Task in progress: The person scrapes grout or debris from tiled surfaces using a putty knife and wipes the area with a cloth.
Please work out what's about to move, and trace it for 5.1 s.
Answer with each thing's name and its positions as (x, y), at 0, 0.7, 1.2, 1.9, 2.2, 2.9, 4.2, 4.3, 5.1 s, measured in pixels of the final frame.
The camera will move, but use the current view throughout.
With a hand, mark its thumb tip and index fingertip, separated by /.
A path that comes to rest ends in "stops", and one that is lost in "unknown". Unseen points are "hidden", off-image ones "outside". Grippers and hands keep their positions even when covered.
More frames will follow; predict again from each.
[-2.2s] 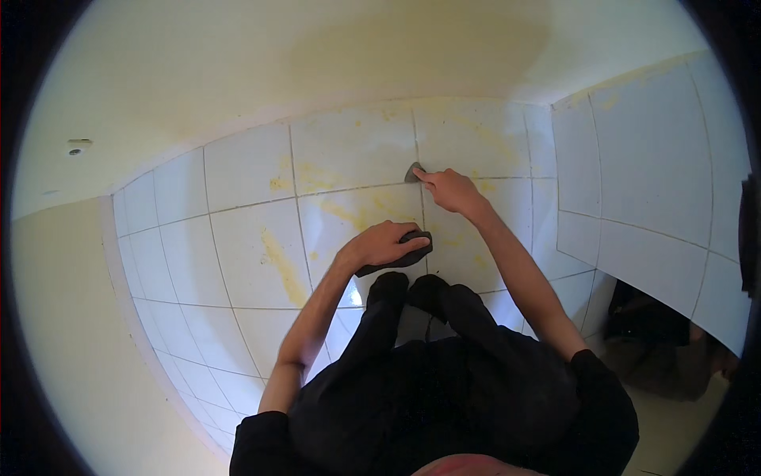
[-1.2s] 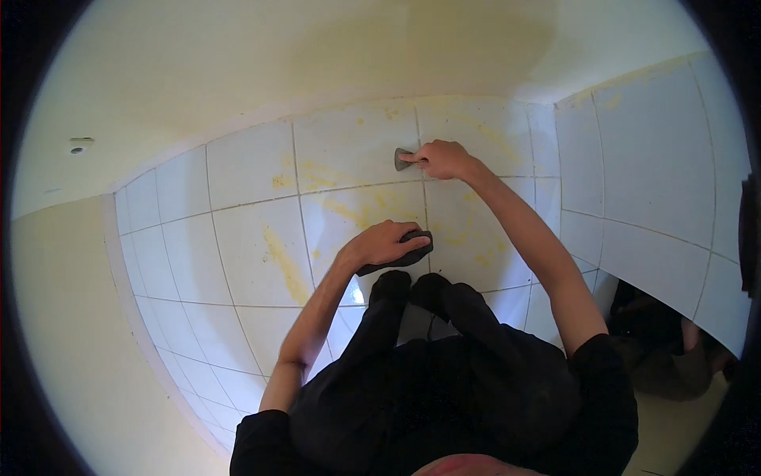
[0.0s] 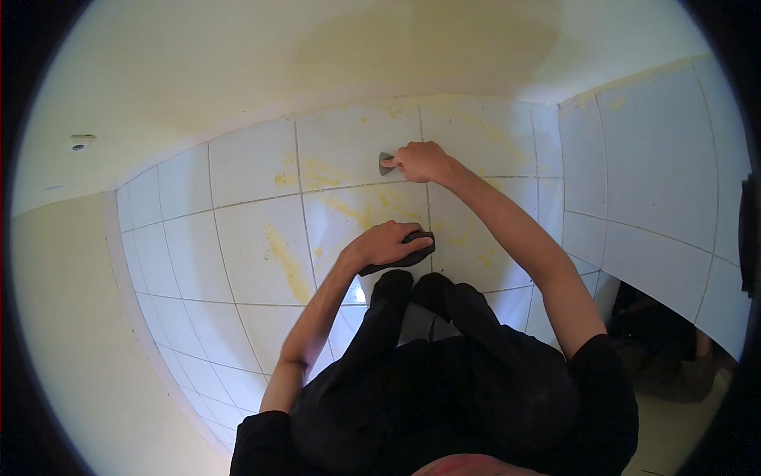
metal putty knife with dark handle: (388, 163) (377, 159) (376, 165) (377, 166) (377, 163) (384, 145) (428, 167) (430, 167) (419, 161)
right hand: (408, 168)/(383, 164) (402, 167)/(384, 166) (398, 171)/(374, 168) (395, 172)/(386, 173) (395, 173)/(384, 171) (401, 157)/(403, 148) (434, 171)/(456, 174) (434, 171)/(457, 174) (430, 157)/(431, 151)

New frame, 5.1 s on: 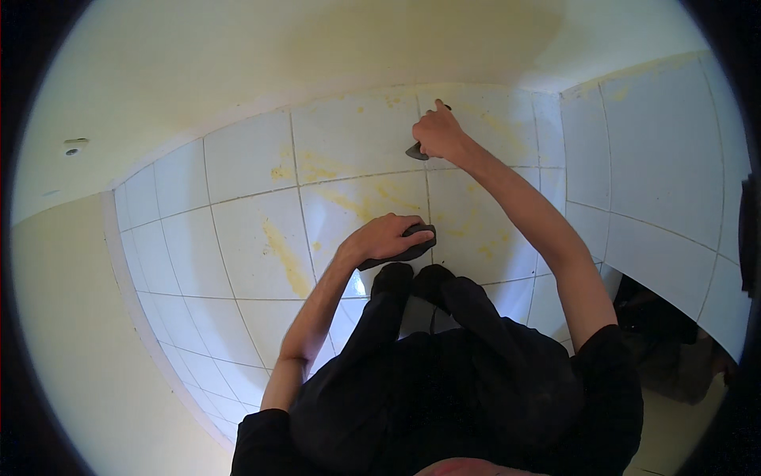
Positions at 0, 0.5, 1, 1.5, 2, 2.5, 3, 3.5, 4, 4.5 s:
dark gray cloth: (413, 248) (409, 247) (409, 248) (411, 248) (409, 248) (409, 249) (317, 253) (223, 208) (216, 206) (223, 203)
left hand: (429, 234)/(419, 233) (428, 233)/(415, 233) (428, 233)/(415, 234) (431, 235)/(417, 236) (428, 235)/(415, 235) (425, 237)/(415, 236) (345, 229)/(349, 226) (247, 253)/(239, 227) (232, 247)/(229, 211) (249, 264)/(225, 221)

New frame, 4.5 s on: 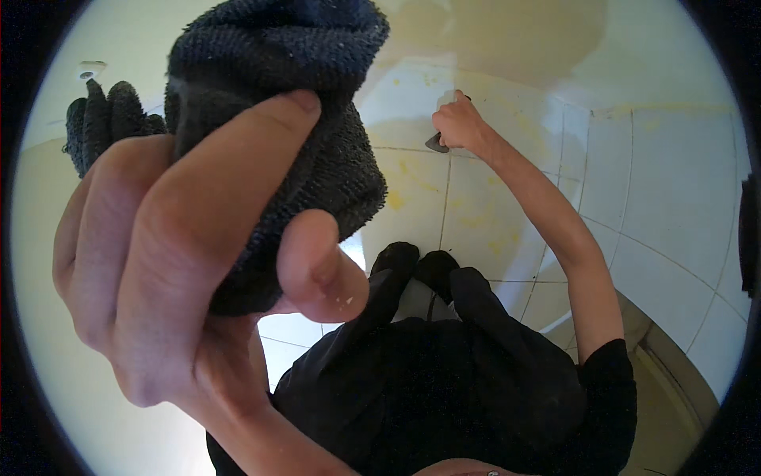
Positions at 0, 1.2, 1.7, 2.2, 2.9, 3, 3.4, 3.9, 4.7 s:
dark gray cloth: (279, 107) (352, 163) (367, 212) (367, 219) stops
left hand: (303, 209)/(272, 138) (361, 135)/(384, 117) (381, 186)/(376, 187) (385, 191)/(377, 192) stops
right hand: (449, 138)/(445, 131) (446, 140)/(443, 130) (446, 133)/(446, 129) (446, 132)/(448, 129) (446, 122)/(444, 120) (445, 126)/(443, 123) (443, 134)/(444, 132) (450, 129)/(448, 125) (448, 128)/(448, 126)

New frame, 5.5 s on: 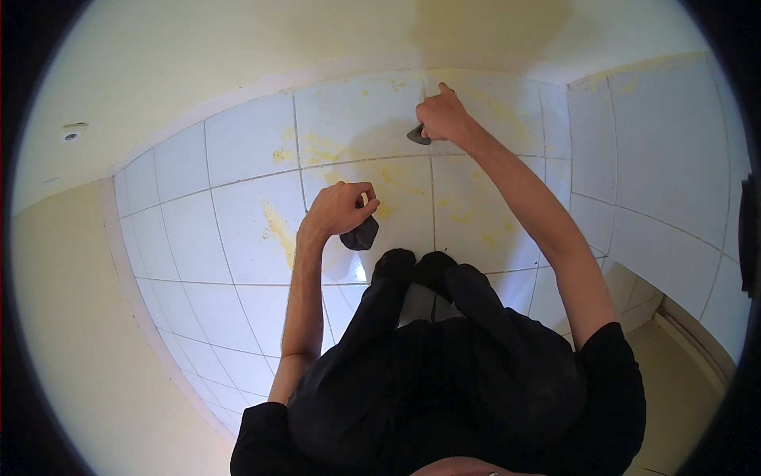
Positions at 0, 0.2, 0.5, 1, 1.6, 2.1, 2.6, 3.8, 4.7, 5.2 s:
right hand: (432, 135)/(432, 129) (429, 133)/(428, 129) (426, 131)/(424, 130) (424, 132)/(424, 131) (424, 135)/(424, 131) (423, 137)/(427, 130) (428, 132)/(432, 124) (429, 148)/(436, 140) (429, 147)/(442, 143) (421, 149)/(437, 150)

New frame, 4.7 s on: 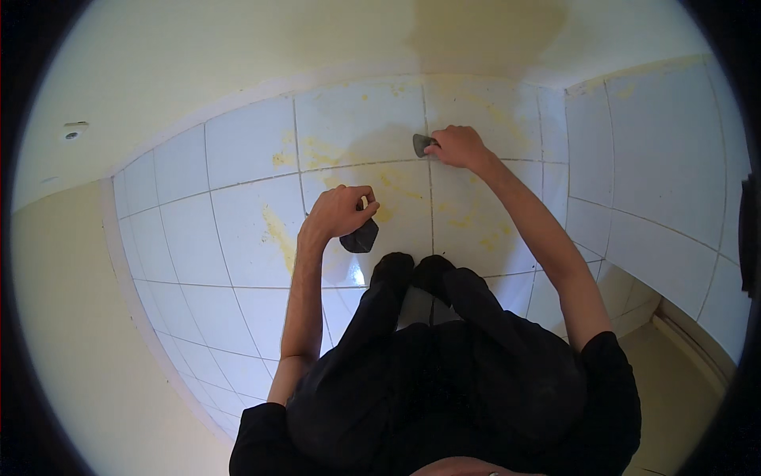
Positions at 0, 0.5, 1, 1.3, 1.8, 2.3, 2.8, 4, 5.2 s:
metal putty knife with dark handle: (423, 144) (418, 145) (415, 146) (407, 146) (410, 149) (419, 146) (405, 148) (399, 147) (391, 139)
right hand: (427, 152)/(440, 148) (419, 154)/(436, 154) (422, 155)/(433, 154) (423, 157)/(423, 158) (422, 158)/(427, 157) (423, 157)/(433, 149) (417, 159)/(425, 151) (406, 153)/(418, 144) (402, 148)/(411, 138)

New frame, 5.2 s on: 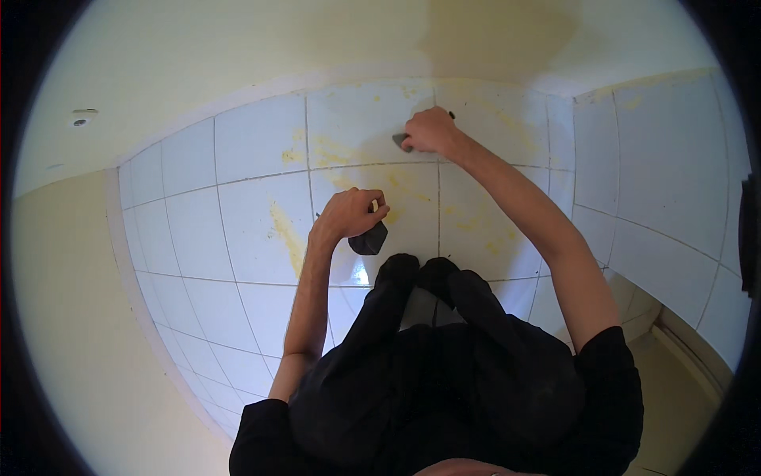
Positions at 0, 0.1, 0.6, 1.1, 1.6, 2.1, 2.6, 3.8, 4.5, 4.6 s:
right hand: (412, 150)/(422, 140) (407, 150)/(416, 139) (405, 148)/(412, 138) (409, 145)/(413, 136) (408, 146)/(412, 141) (411, 143)/(413, 139) (403, 137)/(405, 140) (409, 151)/(416, 141) stops

